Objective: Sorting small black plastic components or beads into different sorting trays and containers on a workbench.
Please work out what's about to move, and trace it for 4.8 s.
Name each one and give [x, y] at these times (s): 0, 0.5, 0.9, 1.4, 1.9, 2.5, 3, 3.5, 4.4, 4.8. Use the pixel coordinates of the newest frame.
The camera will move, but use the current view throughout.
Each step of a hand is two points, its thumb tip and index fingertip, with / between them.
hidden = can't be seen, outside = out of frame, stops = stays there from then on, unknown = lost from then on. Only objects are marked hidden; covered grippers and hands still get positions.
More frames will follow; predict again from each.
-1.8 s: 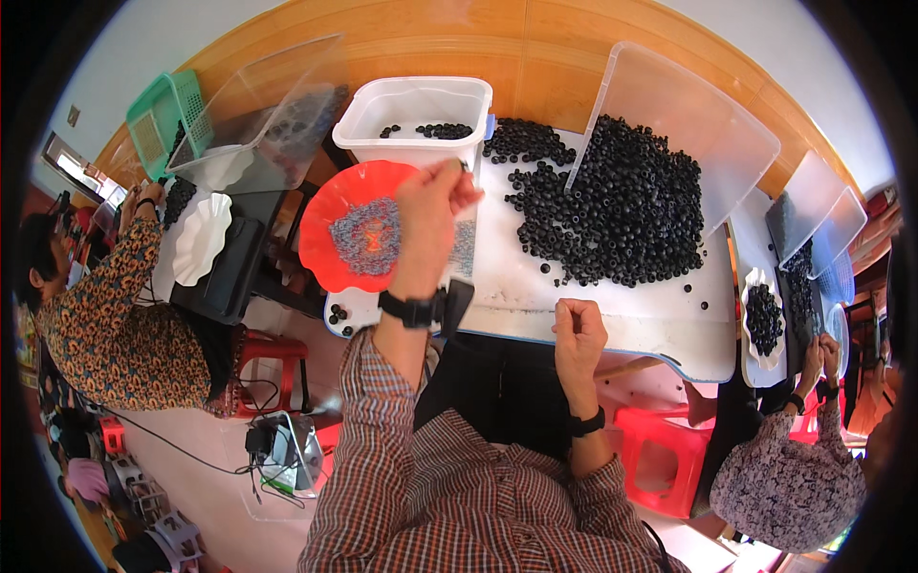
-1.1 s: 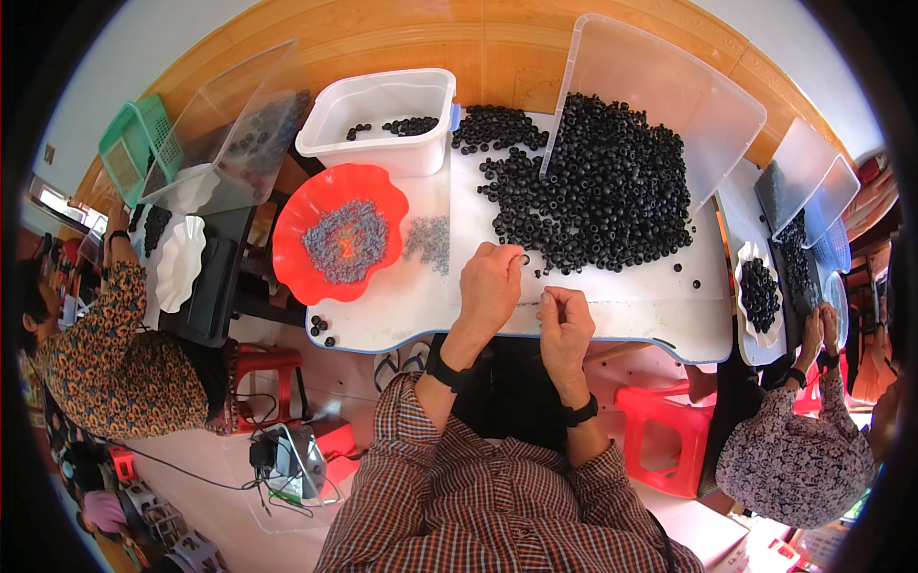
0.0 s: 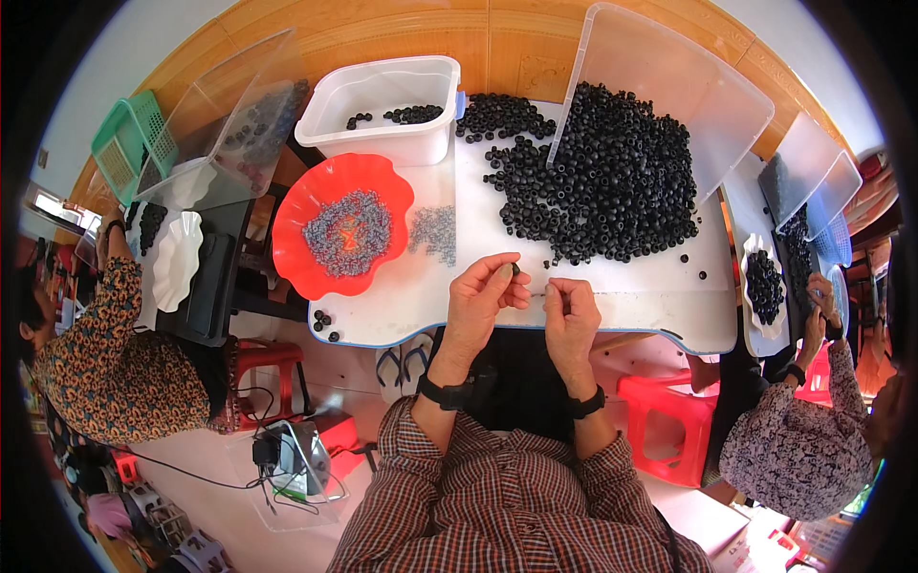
black plastic wheel-shaped bead: [515, 269] [508, 270] [503, 270] [481, 282] stops
left hand: [507, 269]/[517, 258] [509, 275]/[515, 266] [513, 270]/[499, 268] [437, 268]/[435, 256] [439, 268]/[439, 258] [431, 274]/[432, 262] [436, 283]/[436, 269] [446, 282]/[436, 276] [489, 300]/[492, 314] [481, 290]/[475, 276]
right hand: [553, 289]/[555, 286] [552, 289]/[556, 286] [553, 290]/[555, 286] [552, 290]/[554, 287] [552, 291]/[554, 288] [552, 292]/[554, 289] [552, 293]/[554, 289] [541, 306]/[544, 299] [512, 318]/[514, 313] [521, 313]/[522, 308]

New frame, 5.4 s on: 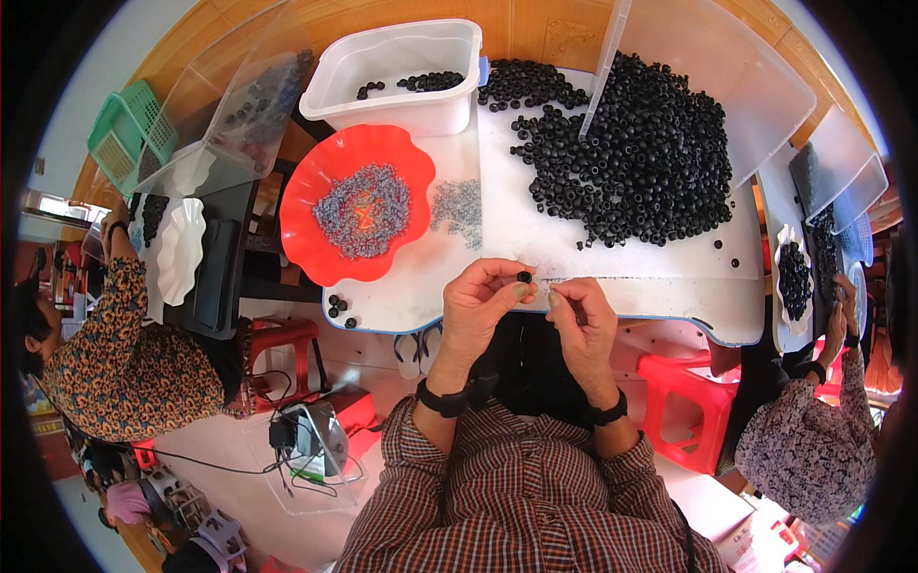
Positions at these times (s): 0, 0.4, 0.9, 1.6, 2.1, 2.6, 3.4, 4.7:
black plastic wheel-shaped bead: [524, 278] [535, 283] [540, 288] [540, 296] [542, 295] [533, 286] [529, 282] [542, 285]
small black plastic cap: hidden hidden hidden hidden hidden [579, 244] [579, 256] [568, 278]
left hand: [520, 284]/[521, 267] [527, 289]/[533, 270] [533, 290]/[542, 274] [529, 296]/[542, 282] [533, 295]/[545, 283] [520, 282]/[536, 272] [515, 279]/[528, 266] [529, 282]/[541, 269]
right hand: [554, 299]/[556, 291] [561, 296]/[559, 288] [554, 296]/[554, 286] [548, 304]/[551, 295] [549, 299]/[552, 296] [587, 253]/[588, 239] [582, 262]/[583, 254] [572, 287]/[571, 272]

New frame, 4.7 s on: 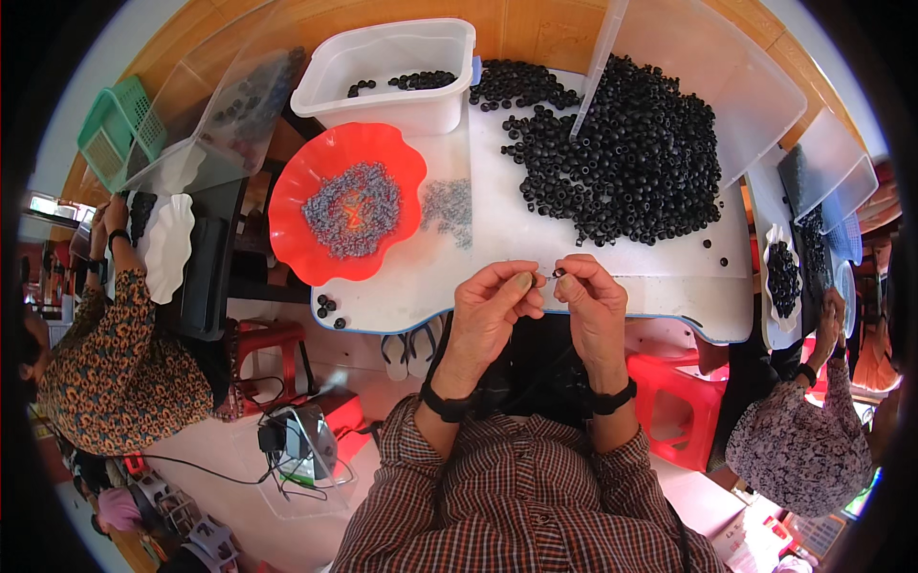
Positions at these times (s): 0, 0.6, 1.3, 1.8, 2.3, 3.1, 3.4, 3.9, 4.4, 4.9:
right hand: [562, 281]/[561, 266] [550, 282]/[547, 268] [548, 282]/[545, 269] [548, 283]/[544, 270] [548, 282]/[546, 270] [546, 282]/[547, 272] [541, 285]/[540, 277] [542, 289]/[541, 273] [550, 293]/[549, 275] [554, 285]/[552, 271]

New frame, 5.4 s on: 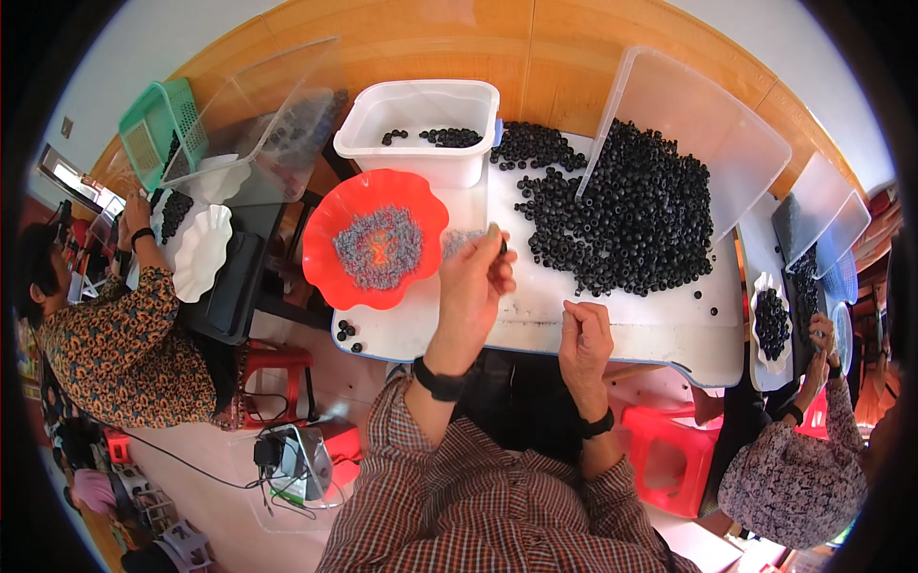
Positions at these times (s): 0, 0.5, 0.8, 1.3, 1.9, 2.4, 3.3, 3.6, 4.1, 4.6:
small black plastic cap: [577, 294] [577, 294] [577, 294] hidden hidden hidden [572, 317] stops
left hand: [491, 230]/[506, 239] [476, 157]/[485, 160] [556, 283]/[552, 279] [576, 298]/[568, 288] [559, 300]/[564, 298] [564, 302]/[571, 307] [562, 307]/[565, 325] [548, 286]/[545, 284] [545, 278]/[543, 260] [550, 279]/[543, 267]
right hand: [569, 315]/[569, 306] [582, 314]/[582, 305] [592, 313]/[593, 304] [594, 313]/[594, 303] [582, 314]/[585, 304] [571, 322]/[577, 308] [572, 323]/[577, 313] [574, 317]/[577, 309] stops

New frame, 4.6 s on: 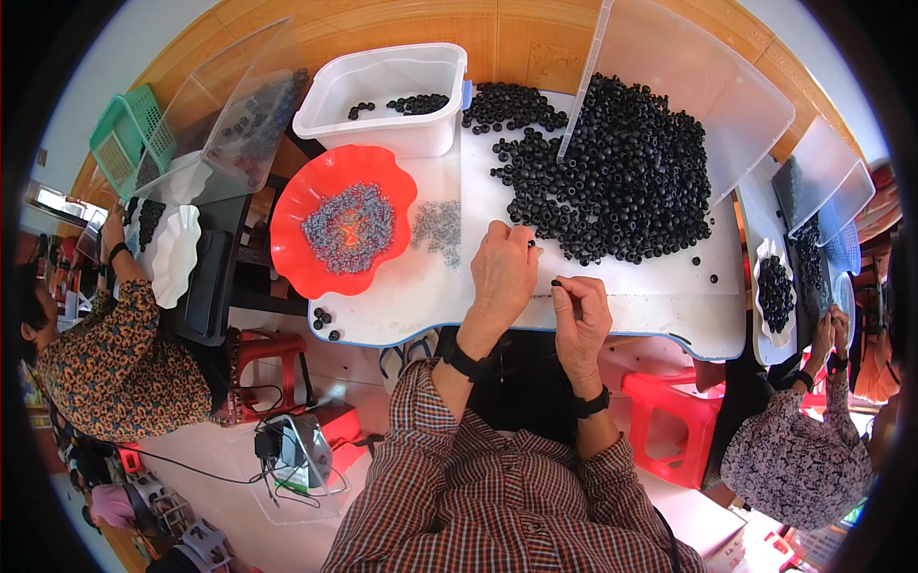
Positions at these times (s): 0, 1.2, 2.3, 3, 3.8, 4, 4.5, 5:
black plastic wheel-shaped bead: [531, 244] [517, 272] [517, 272] [517, 272] [517, 272] [519, 274] [518, 280] [518, 284]
left hand: [534, 249]/[527, 236] [450, 275]/[450, 263] [448, 277]/[443, 268] [485, 284]/[500, 293] [512, 282]/[511, 283] [511, 277]/[515, 260] [518, 286]/[518, 270] [505, 279]/[520, 269]
right hand: [557, 289]/[562, 282] [558, 288]/[561, 279] [550, 283]/[551, 274] [519, 302]/[521, 288] [537, 302]/[540, 296] [547, 300]/[549, 294] [551, 299]/[553, 293] [539, 301]/[542, 293]

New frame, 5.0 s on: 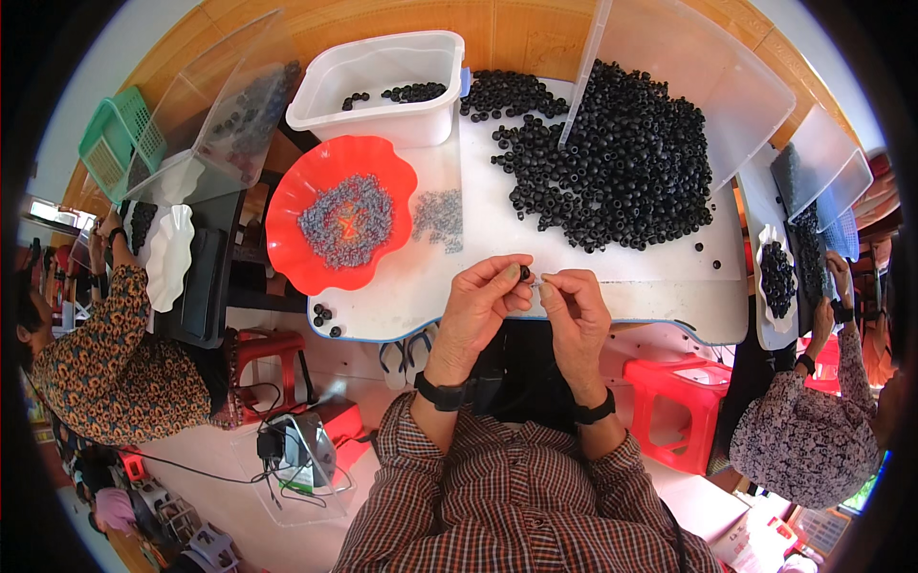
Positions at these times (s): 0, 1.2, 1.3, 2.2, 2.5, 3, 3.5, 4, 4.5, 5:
small black plastic cap: hidden hidden hidden hidden [540, 244] [544, 254] [547, 266] [542, 270] [535, 270] [534, 269]
right hand: [545, 289]/[549, 281] [540, 288]/[541, 283] [542, 282]/[544, 278] [546, 241]/[544, 234] [549, 245]/[548, 236] [548, 259]/[545, 247] [552, 271]/[550, 257] [546, 277]/[544, 265] [539, 276]/[538, 265] [539, 277]/[536, 259]

